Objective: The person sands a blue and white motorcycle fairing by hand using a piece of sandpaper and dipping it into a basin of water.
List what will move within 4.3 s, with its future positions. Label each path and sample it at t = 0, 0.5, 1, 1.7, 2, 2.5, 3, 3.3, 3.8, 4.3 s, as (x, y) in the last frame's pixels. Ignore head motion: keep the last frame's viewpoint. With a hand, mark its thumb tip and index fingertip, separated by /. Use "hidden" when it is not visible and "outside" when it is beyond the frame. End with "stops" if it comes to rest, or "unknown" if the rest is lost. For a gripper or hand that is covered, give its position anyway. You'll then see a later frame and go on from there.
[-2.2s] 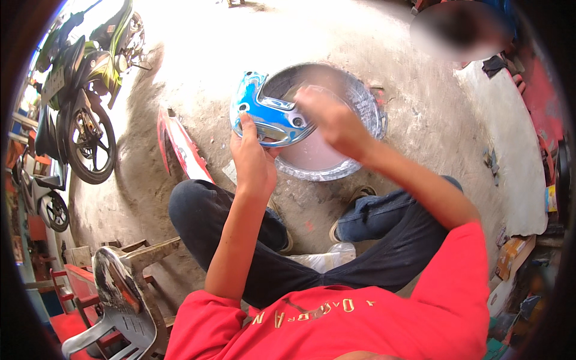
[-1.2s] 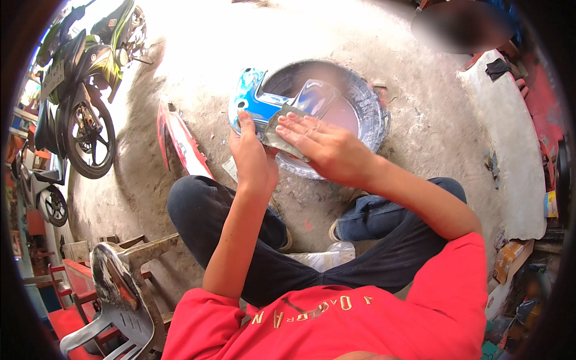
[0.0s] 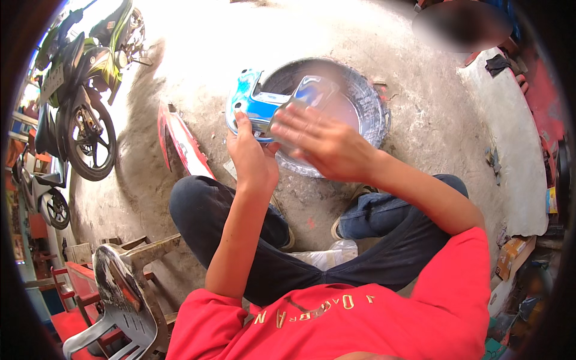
piece of gray sandpaper: (284, 126) (315, 88) (294, 115) (315, 87) (312, 88) (286, 130) (294, 111) (296, 110) (313, 84) (295, 131)
left hand: (237, 112)/(248, 106) (245, 112)/(257, 103) (246, 115)/(256, 108) (244, 121)/(255, 109) (245, 120)/(256, 109) (243, 116)/(253, 108) (243, 115)/(254, 107) (244, 114)/(253, 107) (250, 114)/(261, 105) (242, 114)/(252, 105)
right hand: (298, 142)/(281, 123) (324, 103)/(311, 83) (313, 131)/(293, 118) (324, 101)/(309, 88) (321, 104)/(315, 96) (304, 146)/(284, 135) (306, 124)/(292, 111) (314, 125)/(299, 113) (324, 95)/(314, 81) (302, 151)/(286, 125)

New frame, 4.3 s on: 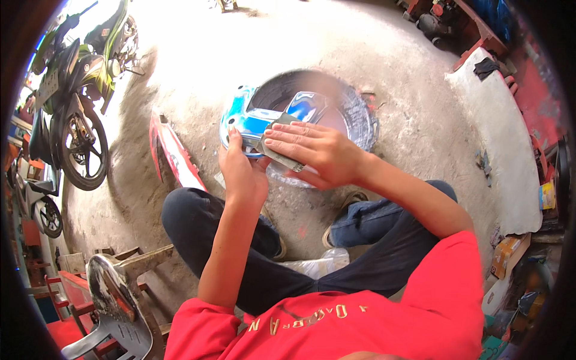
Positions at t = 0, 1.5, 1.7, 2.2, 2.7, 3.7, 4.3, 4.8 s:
piece of gray sandpaper: (281, 143) (277, 144) (289, 116) (304, 99) (279, 135) (301, 100) (300, 103) (284, 114)
right hand: (288, 163)/(272, 137) (294, 154)/(272, 138) (302, 133)/(285, 115) (315, 109)/(301, 95) (299, 138)/(281, 125) (303, 135)/(287, 119) (309, 124)/(292, 109) (300, 132)/(285, 116)

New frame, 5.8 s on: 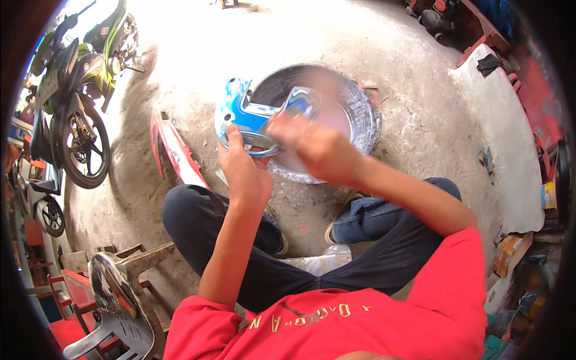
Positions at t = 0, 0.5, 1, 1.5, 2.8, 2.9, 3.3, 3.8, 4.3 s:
piece of gray sandpaper: (273, 130) (310, 89) (275, 130) (289, 109) (274, 144) (300, 96) (298, 97) (289, 104) (281, 118)
right hand: (296, 144)/(274, 130) (313, 113)/(295, 96) (303, 129)/(282, 115) (304, 130)/(286, 110) (296, 149)/(274, 132) (311, 118)/(295, 97) (307, 122)/(288, 101) (309, 122)/(293, 106) (301, 134)/(285, 115)

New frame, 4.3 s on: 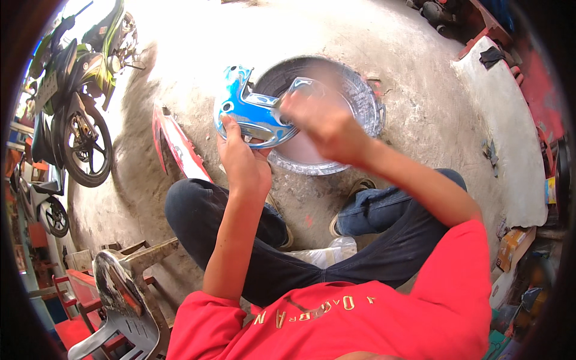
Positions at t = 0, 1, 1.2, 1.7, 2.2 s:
piece of gray sandpaper: (284, 108) (279, 128) (288, 106) (298, 88) (283, 129)
right hand: (306, 124)/(289, 106) (302, 130)/(281, 116) (304, 126)/(285, 110) (316, 106)/(298, 89) (304, 129)/(284, 116)

